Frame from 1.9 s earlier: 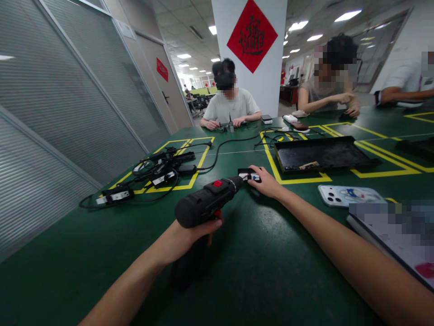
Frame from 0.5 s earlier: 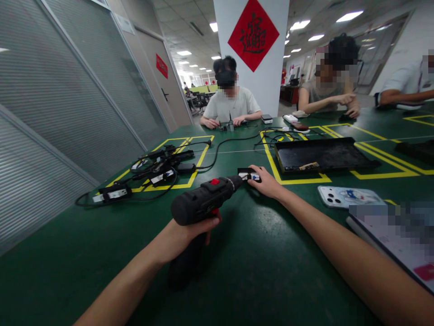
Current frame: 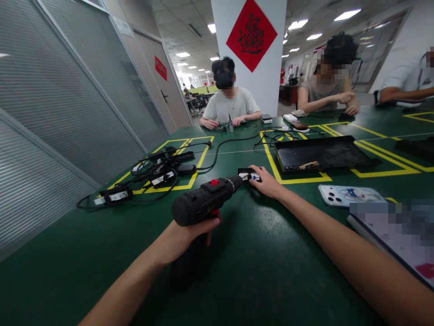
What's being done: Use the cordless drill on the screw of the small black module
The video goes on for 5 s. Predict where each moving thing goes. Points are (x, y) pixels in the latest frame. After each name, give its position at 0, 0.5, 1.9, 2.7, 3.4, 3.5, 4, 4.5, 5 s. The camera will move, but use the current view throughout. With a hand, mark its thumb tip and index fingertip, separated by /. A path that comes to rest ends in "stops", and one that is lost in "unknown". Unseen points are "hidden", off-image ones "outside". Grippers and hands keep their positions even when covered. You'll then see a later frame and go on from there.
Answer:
black and red cordless drill: (198, 210) (200, 208) (200, 209) (208, 205) (216, 211) (212, 210) (204, 208) stops
left hand: (220, 218)/(220, 218) (219, 218)/(220, 219) (221, 219)/(221, 220) (226, 217)/(229, 212) (231, 224)/(231, 218) (230, 224)/(231, 218) (225, 218)/(225, 218) stops

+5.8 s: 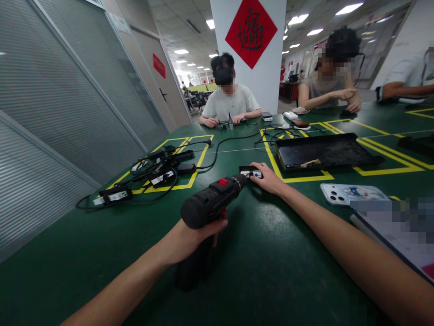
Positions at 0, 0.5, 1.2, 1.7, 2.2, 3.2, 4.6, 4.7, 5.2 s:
black and red cordless drill: (206, 211) (206, 211) (207, 210) (206, 210) (208, 211) (194, 214) (202, 212) stops
left hand: (229, 221)/(227, 221) (228, 220)/(228, 220) (228, 221)/(227, 221) (228, 220)/(226, 222) (229, 222)/(228, 221) (213, 223)/(216, 218) (220, 224)/(224, 218) stops

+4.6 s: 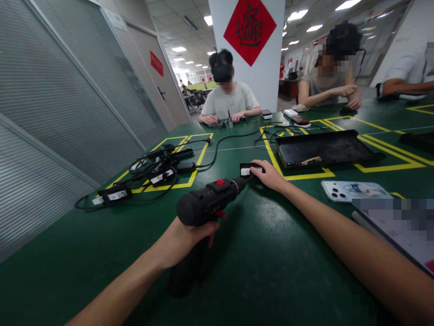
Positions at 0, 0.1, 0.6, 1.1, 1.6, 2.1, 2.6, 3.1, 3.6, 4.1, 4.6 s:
left hand: (220, 223)/(224, 217) (220, 223)/(224, 218) (221, 220)/(224, 215) (226, 224)/(225, 223) (225, 222)/(229, 215) (225, 224)/(225, 228) (222, 220)/(221, 228) (224, 222)/(227, 220) (223, 221)/(226, 215) (222, 221)/(224, 217) (223, 220)/(227, 211)

